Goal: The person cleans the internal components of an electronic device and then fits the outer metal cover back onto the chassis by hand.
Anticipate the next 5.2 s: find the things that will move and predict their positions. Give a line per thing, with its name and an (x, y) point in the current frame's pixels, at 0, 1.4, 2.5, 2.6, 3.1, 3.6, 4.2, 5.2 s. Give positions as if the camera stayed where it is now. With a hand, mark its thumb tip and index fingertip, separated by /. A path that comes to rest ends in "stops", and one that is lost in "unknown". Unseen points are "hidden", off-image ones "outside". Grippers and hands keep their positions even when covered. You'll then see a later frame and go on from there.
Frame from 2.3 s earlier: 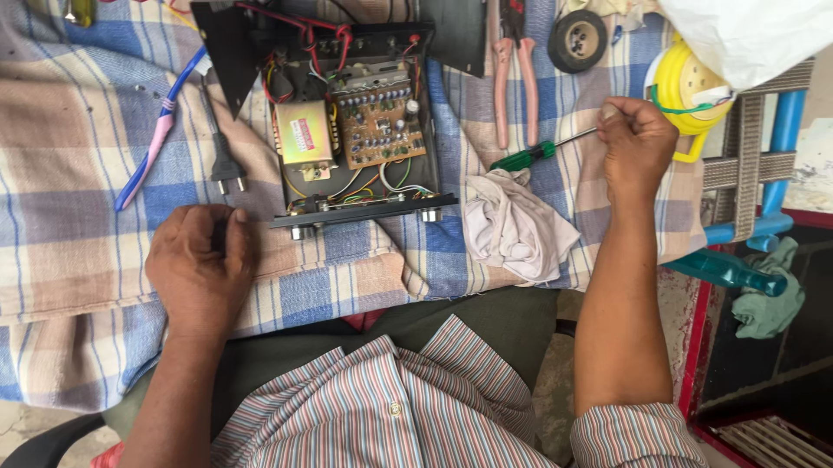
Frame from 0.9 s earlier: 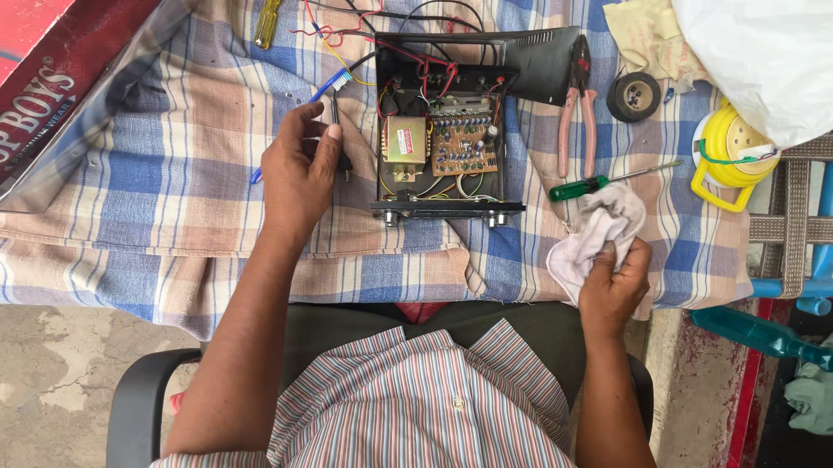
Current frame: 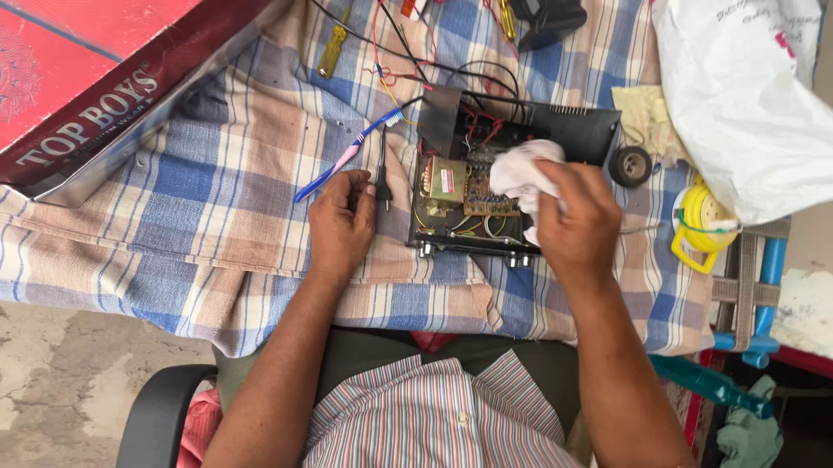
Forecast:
white cleaning cloth: (525, 175) (629, 135) (554, 124) (477, 133) (721, 66) (520, 155) (710, 105) (780, 107)
black metal cover: (521, 120) (527, 69) (526, 80) stops
left hand: (371, 176)/(368, 166) (467, 110)/(448, 75) (364, 171)/(360, 168) (364, 160)/(361, 155) (365, 167)/(363, 164) (365, 170)/(364, 166) stops
right hand: (547, 184)/(542, 159) (560, 164)/(566, 140) (530, 159)/(518, 138) (539, 156)/(524, 130) (675, 180)/(701, 149) (568, 175)/(561, 151) (741, 203)/(771, 173) (698, 205)/(716, 184)

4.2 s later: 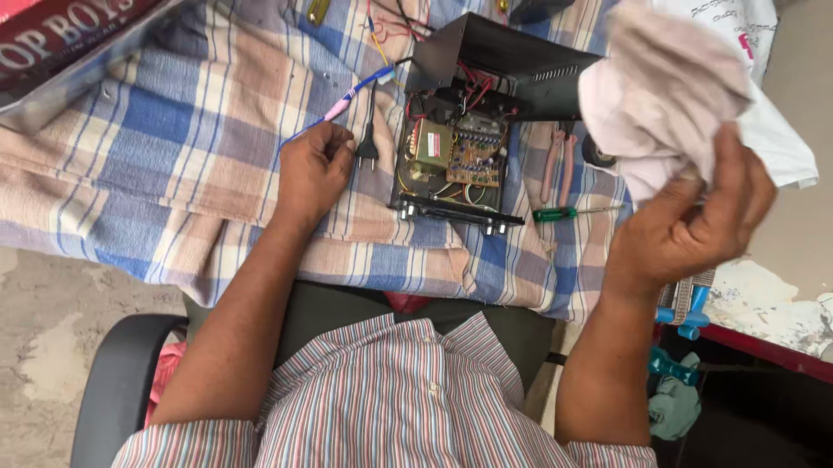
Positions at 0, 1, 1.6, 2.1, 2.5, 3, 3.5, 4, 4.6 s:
white cleaning cloth: (664, 97) (719, 102) (572, 182) (621, 104) (535, 164) (553, 176) (667, 154) (514, 200) (724, 152)
left hand: (348, 149)/(347, 145) (350, 153)/(347, 149) (346, 162)/(344, 159) (350, 160)/(347, 161) (351, 161)/(346, 165) (349, 173)/(345, 176) (350, 169)/(346, 172) (352, 159)/(349, 160) (358, 165)/(357, 164)
right hand: (688, 179)/(713, 152) (654, 182)/(670, 163) (613, 200)/(605, 164) (536, 182)/(519, 168) (515, 191)/(489, 180) (588, 204)/(571, 191) (626, 207)/(620, 186) (571, 224)/(553, 207) (682, 188)/(689, 162)

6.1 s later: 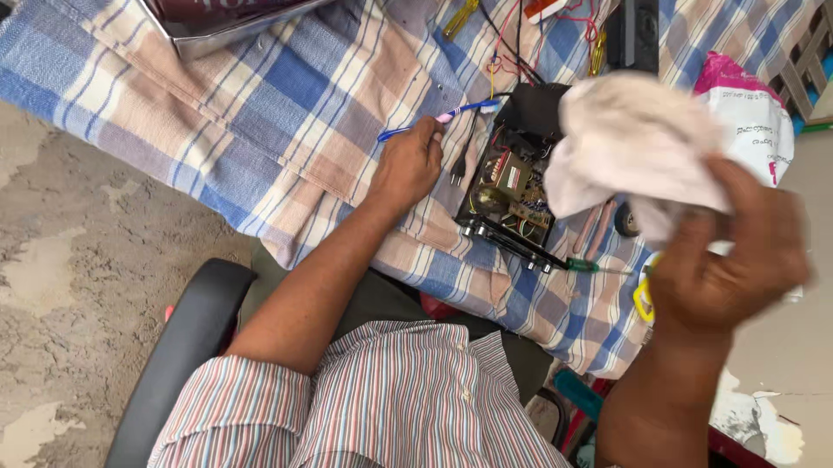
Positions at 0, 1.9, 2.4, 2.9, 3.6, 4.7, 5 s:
white cleaning cloth: (634, 146) outside outside outside (515, 328) outside outside
black metal cover: (540, 110) (655, 137) (648, 134) (642, 137) (655, 147) (639, 143) (635, 145)
left hand: (435, 144)/(435, 138) (603, 114)/(624, 64) (606, 105)/(605, 58) (604, 102)/(600, 60) (610, 105)/(607, 65) (602, 107)/(597, 62) (598, 109)/(592, 68)
right hand: (637, 209)/(637, 182) (812, 346)/outside (762, 287)/(789, 272) (819, 374)/outside (568, 298)/(548, 288) (697, 261)/(704, 237) outside

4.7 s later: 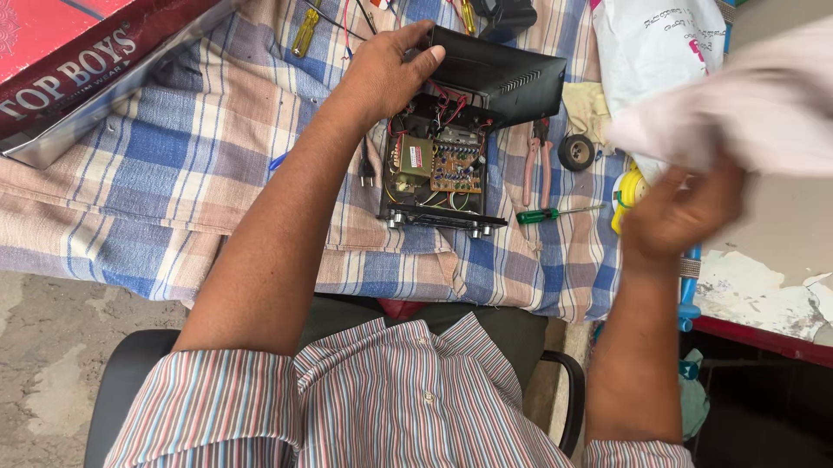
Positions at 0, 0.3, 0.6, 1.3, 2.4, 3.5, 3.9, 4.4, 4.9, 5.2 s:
white cleaning cloth: (735, 114) (736, 151) (525, 110) (653, 150) (679, 123) (642, 104) (610, 189) (640, 216) (477, 149) (648, 105)
left hand: (441, 53)/(426, 19) (439, 57)/(425, 26) (445, 56)/(431, 22) (420, 59)/(405, 45) (358, 154)/(354, 155) (352, 161)/(348, 161) (352, 167)/(349, 168) (357, 176)/(356, 180) (359, 164)/(356, 164) (356, 164)/(354, 165)
right hand: (591, 155)/(587, 131) (819, 200)/(781, 177) (535, 158)/(532, 137) (682, 177)/(685, 138) (638, 151)/(662, 128) (644, 160)/(673, 131) (654, 212)/(668, 210) (559, 206)/(556, 190) (516, 182)/(505, 156) (564, 147)/(565, 127)

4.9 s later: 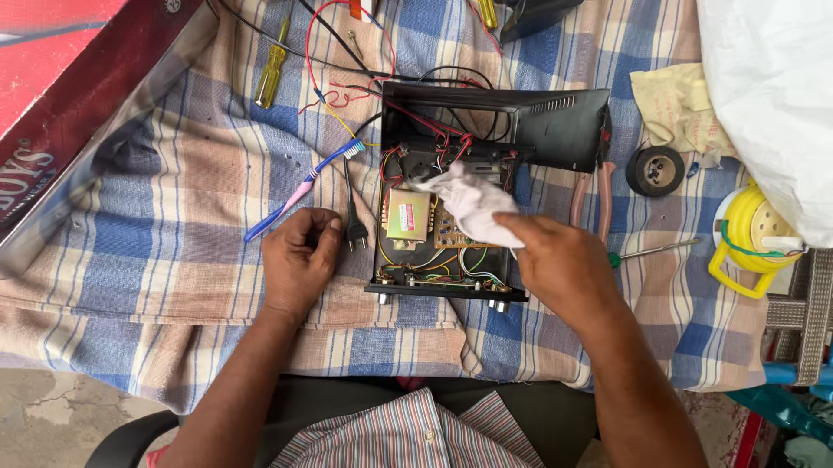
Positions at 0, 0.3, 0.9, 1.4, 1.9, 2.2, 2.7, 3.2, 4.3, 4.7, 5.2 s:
white cleaning cloth: (475, 204) (706, 197) (535, 163) (466, 195) (474, 218) (524, 216) (463, 247) (556, 233) (518, 200) (488, 251) (494, 252)
left hand: (337, 228)/(336, 227) (335, 228)/(334, 228) (337, 229)/(336, 231) (342, 227)/(340, 230) (336, 218)/(335, 219) (337, 225)/(337, 226) (336, 220)/(334, 221) (331, 213)/(329, 211) (339, 223)/(336, 222) stops
right hand: (529, 245)/(513, 213) (563, 249)/(560, 225) (497, 231)/(486, 199) (488, 238)/(481, 223) (531, 255)/(508, 218) (497, 246)/(492, 217) (539, 259)/(511, 221) (618, 260)/(610, 221) (547, 253)/(543, 236) (533, 252)/(526, 232) (548, 261)/(536, 231)

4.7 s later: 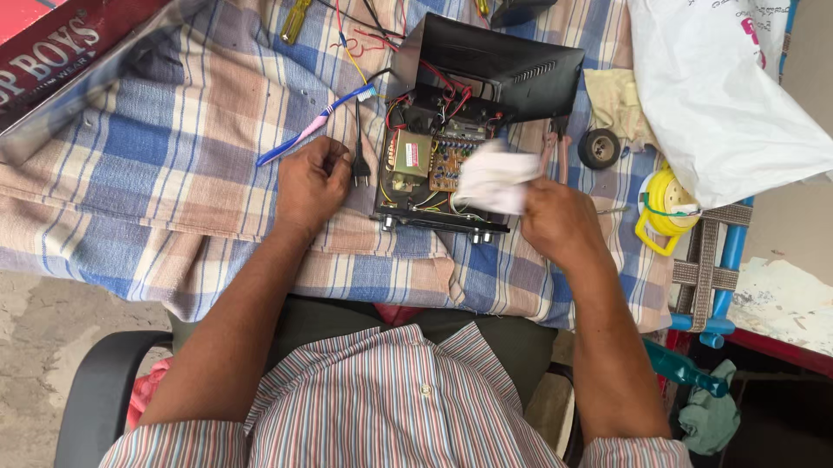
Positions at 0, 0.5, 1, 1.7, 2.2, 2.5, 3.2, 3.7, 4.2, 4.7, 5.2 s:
white cleaning cloth: (496, 179) (501, 180) (614, 94) (520, 137) (488, 195) (590, 173) (534, 214) (524, 166) (519, 150) (532, 177) (486, 243)
open amplifier chassis with circuit board: (437, 164) (437, 164) (437, 164) (437, 164) (437, 164) (437, 164) (440, 172) (440, 170) (441, 178) (446, 177) (457, 176)
black metal cover: (487, 62) (487, 62) (487, 62) (487, 62) (487, 62) (487, 62) (496, 69) (495, 66) (502, 68) (513, 79) (522, 82)
left hand: (347, 161)/(343, 162) (346, 157)/(342, 157) (345, 159)/(341, 159) (358, 195)/(349, 193) (374, 218)/(370, 214) (373, 214)/(363, 212) (398, 122)/(386, 87) (410, 82)/(386, 97) (408, 93)/(390, 103) (413, 97)/(407, 88) (418, 102)/(416, 70)
right hand: (533, 181)/(530, 162) (545, 187)/(538, 162) (595, 168)/(606, 132) (581, 171)/(575, 150) (593, 225)/(595, 213) (604, 223)/(607, 211) (568, 229)/(569, 211) (532, 156)/(541, 137) (538, 122)/(540, 128) (558, 172)/(563, 148) (562, 283)/(569, 261)

